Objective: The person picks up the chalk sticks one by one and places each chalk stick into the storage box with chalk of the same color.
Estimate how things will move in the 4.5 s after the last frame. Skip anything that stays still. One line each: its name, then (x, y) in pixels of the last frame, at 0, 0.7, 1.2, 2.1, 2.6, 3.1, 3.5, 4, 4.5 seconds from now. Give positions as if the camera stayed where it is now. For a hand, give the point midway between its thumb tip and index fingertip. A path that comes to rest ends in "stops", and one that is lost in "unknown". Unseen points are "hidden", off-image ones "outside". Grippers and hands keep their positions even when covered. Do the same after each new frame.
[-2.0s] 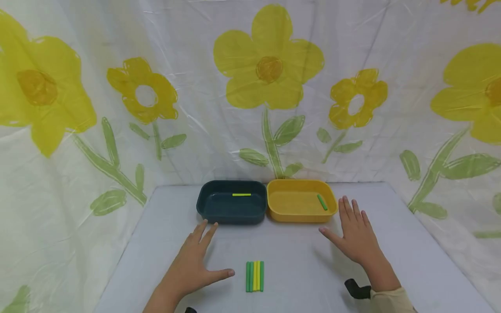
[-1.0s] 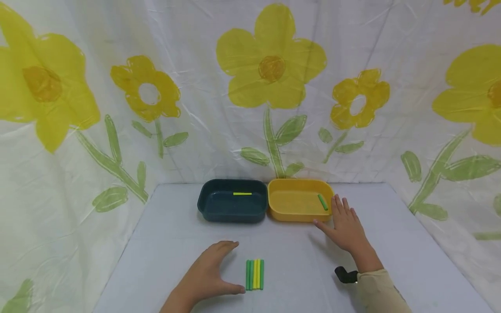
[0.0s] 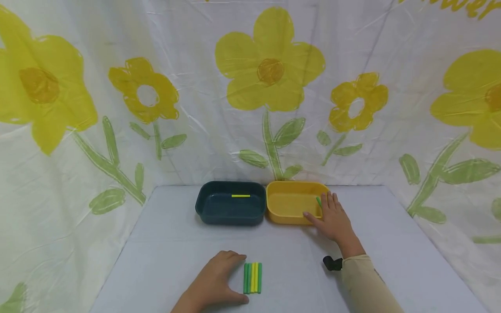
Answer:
green chalk stick: (245, 278) (245, 278) (245, 277) (244, 274) (244, 271) (246, 265) (249, 262) (252, 258) (254, 252)
left hand: (246, 278) (247, 278) (247, 279) (245, 277) (245, 273) (248, 266) (250, 263) (252, 259) (254, 254)

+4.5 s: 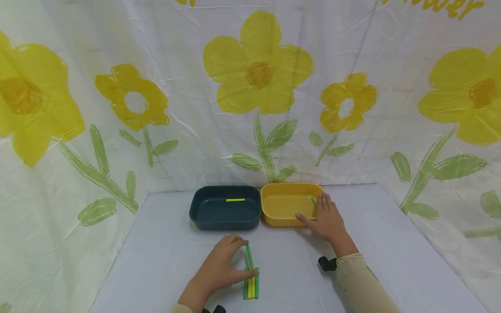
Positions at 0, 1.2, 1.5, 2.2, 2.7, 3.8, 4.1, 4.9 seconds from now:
green chalk stick: (250, 256) (256, 236) (259, 231) (269, 220) (273, 210) stops
left hand: (250, 258) (256, 237) (259, 233) (269, 221) (272, 212) (273, 210) (271, 212) (259, 233)

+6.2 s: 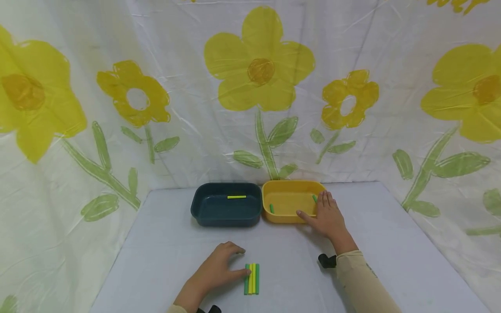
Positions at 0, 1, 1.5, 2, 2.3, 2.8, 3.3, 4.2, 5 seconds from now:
green chalk stick: (247, 281) (247, 281) (246, 279) (248, 273) (250, 269) (256, 262) (260, 249) (271, 231) (275, 219)
left hand: (245, 262) (246, 279) (247, 279) (249, 274) (249, 270) (255, 263) (260, 251) (270, 232) (274, 220)

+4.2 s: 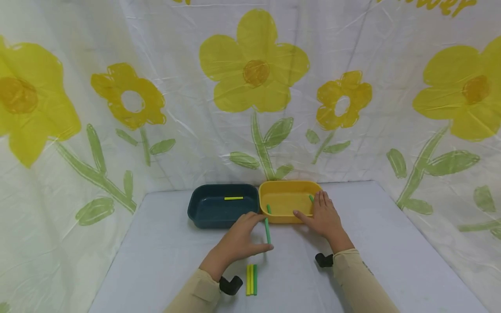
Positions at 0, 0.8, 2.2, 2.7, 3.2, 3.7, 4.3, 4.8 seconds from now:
green chalk stick: (268, 231) (272, 220) (273, 205) (273, 209) stops
left hand: (267, 232) (271, 220) (272, 205) (273, 203) (275, 209) (274, 216) (264, 229) (257, 240)

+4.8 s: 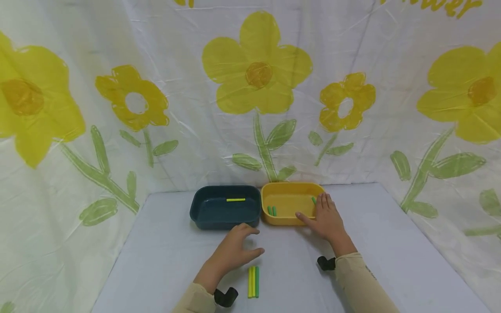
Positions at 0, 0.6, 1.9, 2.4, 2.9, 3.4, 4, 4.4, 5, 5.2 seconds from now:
green chalk stick: (258, 282) (258, 282) (258, 282) (257, 279) (260, 273) (262, 265) (265, 261) (265, 251) (270, 238) (271, 235)
left hand: (259, 242) (260, 260) (257, 280) (257, 281) (261, 275) (263, 265) (265, 261) (264, 252) (270, 239) (271, 235)

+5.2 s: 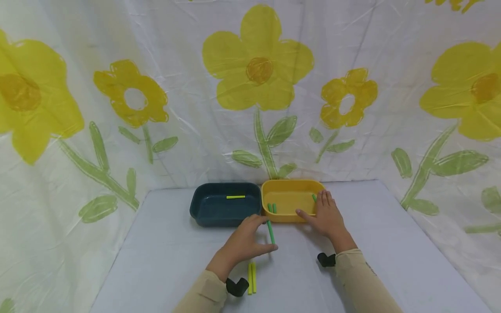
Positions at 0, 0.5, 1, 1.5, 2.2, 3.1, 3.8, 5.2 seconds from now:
green chalk stick: (272, 232) (276, 226) (277, 223) (278, 218) (277, 213) (277, 204) (301, 205) (301, 205)
left hand: (271, 233) (275, 227) (276, 223) (277, 219) (275, 213) (276, 202) (276, 205) (247, 209)

